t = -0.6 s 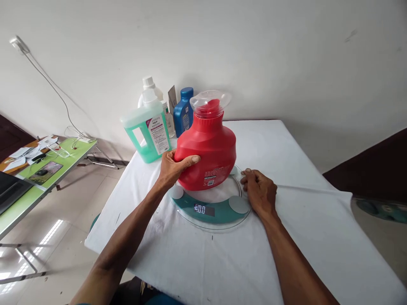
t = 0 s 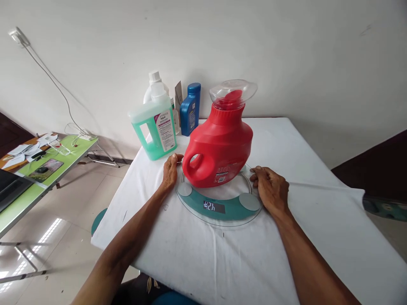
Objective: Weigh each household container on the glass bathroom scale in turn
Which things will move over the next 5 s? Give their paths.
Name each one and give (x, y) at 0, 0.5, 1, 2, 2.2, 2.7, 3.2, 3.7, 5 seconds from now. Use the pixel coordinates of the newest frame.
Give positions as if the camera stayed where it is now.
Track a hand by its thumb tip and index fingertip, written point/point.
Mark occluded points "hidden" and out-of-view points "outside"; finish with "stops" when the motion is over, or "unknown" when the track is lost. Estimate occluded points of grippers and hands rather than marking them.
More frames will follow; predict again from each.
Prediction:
left hand: (175, 152)/(185, 161) (176, 152)/(183, 163) (176, 151)/(182, 163) (178, 152)/(182, 163) (178, 152)/(182, 162) (178, 154)/(182, 163) (178, 155)/(182, 163) (179, 154)/(182, 163) (170, 148)/(175, 136)

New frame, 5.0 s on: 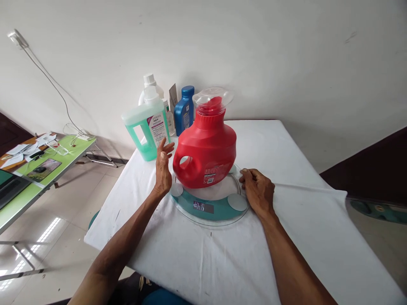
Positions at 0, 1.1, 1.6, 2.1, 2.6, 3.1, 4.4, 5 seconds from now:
red detergent jug: (206, 148) (206, 147) (259, 93) (266, 96) (256, 99) stops
blue motor oil bottle: (184, 111) (184, 111) (184, 111) (184, 111) (184, 111) (187, 111) (203, 160) (207, 158)
left hand: (160, 150)/(167, 138) (191, 137)/(173, 158) (239, 68)/(224, 100) (251, 80)/(241, 103) (218, 106)/(204, 103) (191, 113)/(180, 114) (205, 162)/(194, 155) (165, 154)/(176, 152)
right hand: (242, 168)/(240, 179) (248, 167)/(244, 178) (253, 164)/(246, 178) (254, 164)/(245, 179) (248, 169)/(242, 177) (245, 171)/(240, 179) (247, 165)/(243, 179) (245, 165)/(240, 178)

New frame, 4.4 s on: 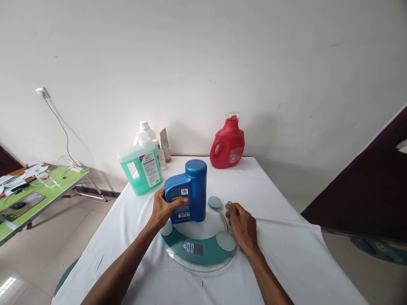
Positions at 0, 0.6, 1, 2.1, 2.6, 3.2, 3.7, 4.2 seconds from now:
left hand: (188, 197)/(180, 189) (154, 188)/(165, 186) (155, 190)/(164, 191) (163, 192)/(165, 193) stops

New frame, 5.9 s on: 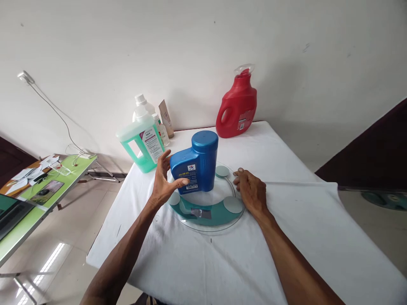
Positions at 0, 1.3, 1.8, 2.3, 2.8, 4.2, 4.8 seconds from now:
blue motor oil bottle: (195, 166) hidden (258, 115) (249, 116) stops
translucent jug of green liquid: (142, 142) (142, 142) (142, 142) (142, 142) (143, 146) (194, 157) (195, 155)
right hand: (240, 166)/(232, 178) (247, 166)/(242, 182) (242, 170)/(238, 183) (238, 171)/(234, 180) (236, 165)/(232, 178) stops

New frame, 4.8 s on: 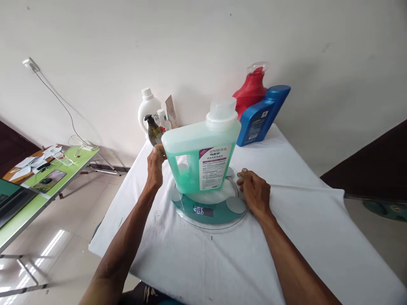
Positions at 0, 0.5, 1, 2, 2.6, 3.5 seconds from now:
left hand: (159, 146)/(169, 154) (164, 157)/(171, 169) (165, 156)/(173, 168) (166, 157)/(173, 167) (167, 157)/(172, 168) (179, 156)/(180, 169)
right hand: (243, 166)/(236, 178) (242, 166)/(236, 178) (243, 166)/(236, 178) (242, 166)/(236, 179) (242, 167)/(236, 178) (250, 167)/(244, 183)

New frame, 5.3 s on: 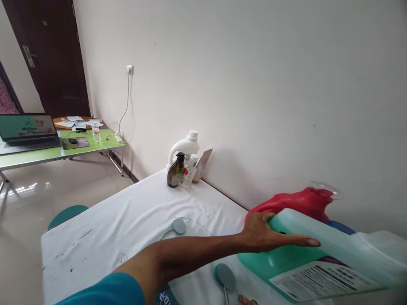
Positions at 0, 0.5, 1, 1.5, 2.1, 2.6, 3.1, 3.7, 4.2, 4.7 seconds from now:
translucent jug of green liquid: (318, 258) (303, 254) stops
dark olive pump bottle: (176, 171) (176, 168) (177, 165) (183, 187) (200, 237) stops
left hand: (325, 251)/(292, 234) (179, 174)/(169, 164) (181, 178)/(174, 170) (190, 205)/(184, 191) (203, 270)/(193, 241) (187, 249)/(192, 219) (164, 199)/(173, 207) (167, 206)/(174, 210) (170, 209)/(175, 211) (171, 209)/(175, 211)

